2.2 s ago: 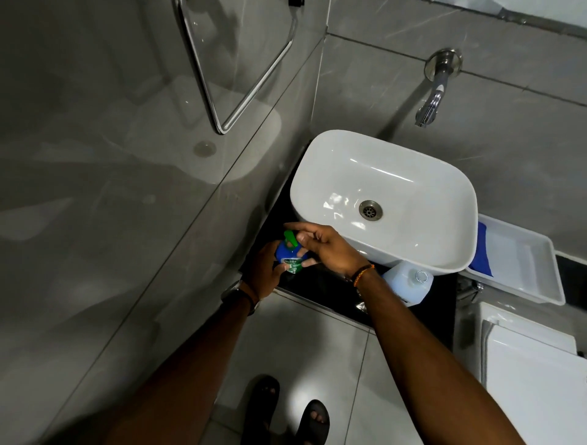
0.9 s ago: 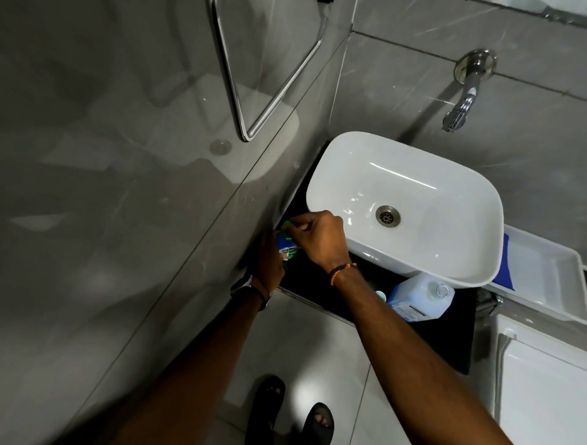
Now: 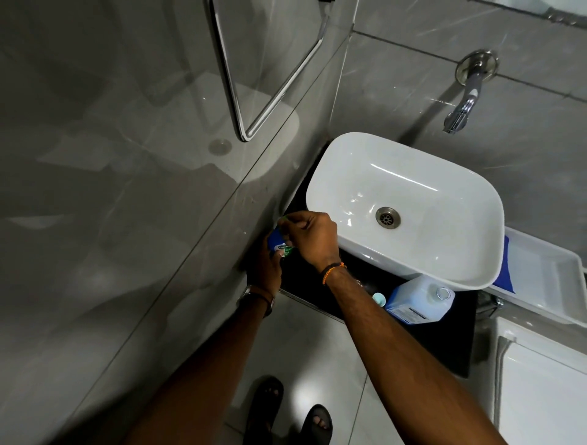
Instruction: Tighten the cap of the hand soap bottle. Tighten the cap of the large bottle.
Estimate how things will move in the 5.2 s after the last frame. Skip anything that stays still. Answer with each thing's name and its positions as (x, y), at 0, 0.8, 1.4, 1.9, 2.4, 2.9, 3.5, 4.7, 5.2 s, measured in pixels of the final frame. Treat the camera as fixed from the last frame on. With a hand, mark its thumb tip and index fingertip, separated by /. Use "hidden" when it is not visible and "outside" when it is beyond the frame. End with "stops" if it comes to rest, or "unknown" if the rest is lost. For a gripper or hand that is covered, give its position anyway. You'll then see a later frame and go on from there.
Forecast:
large translucent bottle of blue liquid: (421, 302) (421, 302) (421, 302) (421, 302) (424, 303) (434, 307) stops
small white screw cap: (379, 299) (379, 299) (379, 299) (382, 304) (407, 275) (451, 296) (450, 298) (449, 293) (453, 296)
left hand: (280, 248)/(271, 236) (277, 254)/(268, 242) (336, 306)/(329, 285) (382, 318)/(385, 290) (410, 277)/(415, 268) (459, 308)/(442, 292) (456, 308)/(447, 293) (455, 303)/(450, 281) (454, 305)/(449, 289)
right hand: (283, 221)/(283, 225) (280, 216)/(288, 218) (351, 320)/(353, 328) (419, 347)/(448, 324) (406, 326)/(435, 294) (409, 318)/(436, 295) stops

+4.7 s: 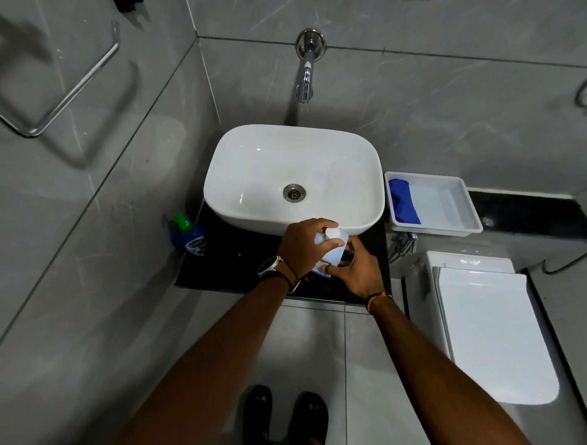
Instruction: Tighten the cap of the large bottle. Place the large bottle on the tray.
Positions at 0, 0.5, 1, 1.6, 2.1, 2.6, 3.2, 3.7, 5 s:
large translucent bottle of blue liquid: (331, 250) (333, 250) (335, 249) (334, 247) (334, 246) (333, 247) (334, 249) (335, 249) (464, 219)
small white screw cap: (332, 233) (335, 235) (335, 234) (334, 234) (334, 233) (334, 232) (335, 234) (335, 235) (483, 200)
left hand: (341, 240)/(334, 224) (341, 242)/(334, 231) (338, 242)/(337, 230) (330, 241)/(338, 224) (335, 242)/(337, 221) (340, 239)/(332, 222) (343, 242)/(340, 228) (336, 243)/(341, 230) (393, 275)/(380, 248)
right hand: (322, 268)/(338, 239) (322, 268)/(339, 239) (322, 267)/(339, 238) (321, 267)/(338, 238) (321, 267)/(337, 236) (322, 268)/(336, 237) (324, 270)/(336, 240) (325, 270)/(336, 238) (454, 236)/(474, 215)

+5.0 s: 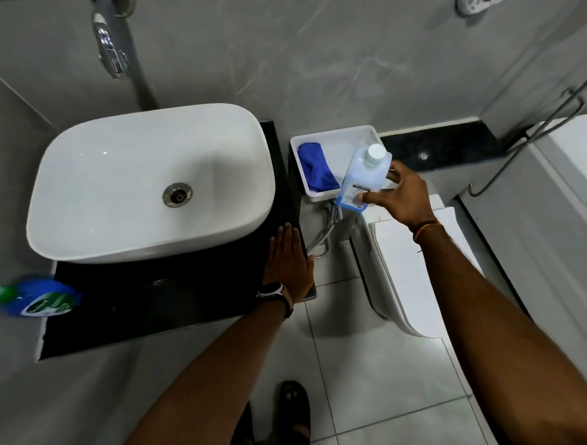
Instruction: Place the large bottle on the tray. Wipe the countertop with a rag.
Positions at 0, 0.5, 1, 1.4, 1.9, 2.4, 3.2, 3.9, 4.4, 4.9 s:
large translucent bottle of blue liquid: (364, 179) (368, 149) (372, 143) (366, 140) (364, 132) stops
small white screw cap: (376, 152) (376, 129) (377, 125) (373, 122) (370, 113) (370, 110) stops
blue rag: (316, 167) (316, 167) (316, 167) (316, 167) (316, 167) (316, 167) (310, 162) (318, 173) (278, 273) (252, 276)
left hand: (312, 259)/(293, 232) (309, 255)/(292, 227) (310, 256)/(294, 230) (312, 255)/(295, 229) (313, 256)/(296, 231) (311, 256)/(295, 229) (311, 257)/(294, 228) (310, 255)/(293, 226) (263, 341)/(245, 299) (166, 365)/(139, 328)
right hand: (359, 200)/(375, 170) (366, 166)/(377, 140) (370, 157)/(379, 135) (366, 152)/(374, 133) (364, 146)/(373, 128) (366, 137)/(374, 121) (307, 177)/(305, 162) (322, 167)/(317, 146) (275, 313)/(257, 281) (257, 313)/(239, 277)

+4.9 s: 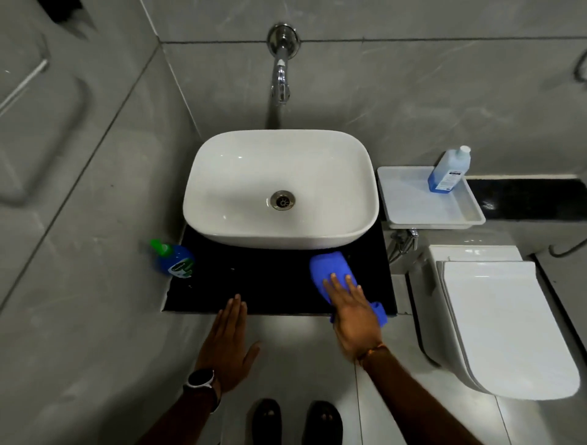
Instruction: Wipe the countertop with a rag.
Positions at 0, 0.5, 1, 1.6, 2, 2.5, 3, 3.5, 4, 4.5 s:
blue rag: (339, 283) (296, 277) (231, 281) (278, 287) (334, 278) (375, 265) (367, 281) (435, 268) (427, 181) (401, 173)
left hand: (258, 342)/(241, 305) (225, 341)/(200, 308) (205, 337)/(175, 308) (199, 334)/(176, 310) (212, 329)/(184, 302) (259, 335)/(231, 303) (344, 333)/(321, 295) (402, 310)/(378, 271) (406, 302)/(380, 269) (404, 300)/(379, 268)
right hand: (340, 317)/(328, 281) (281, 296)/(279, 269) (229, 307)/(210, 277) (290, 317)/(268, 286) (343, 312)/(326, 281) (380, 301)/(368, 267) (380, 311)/(356, 278) (459, 290)/(449, 266) (436, 194)/(437, 181) (402, 188)/(403, 172)

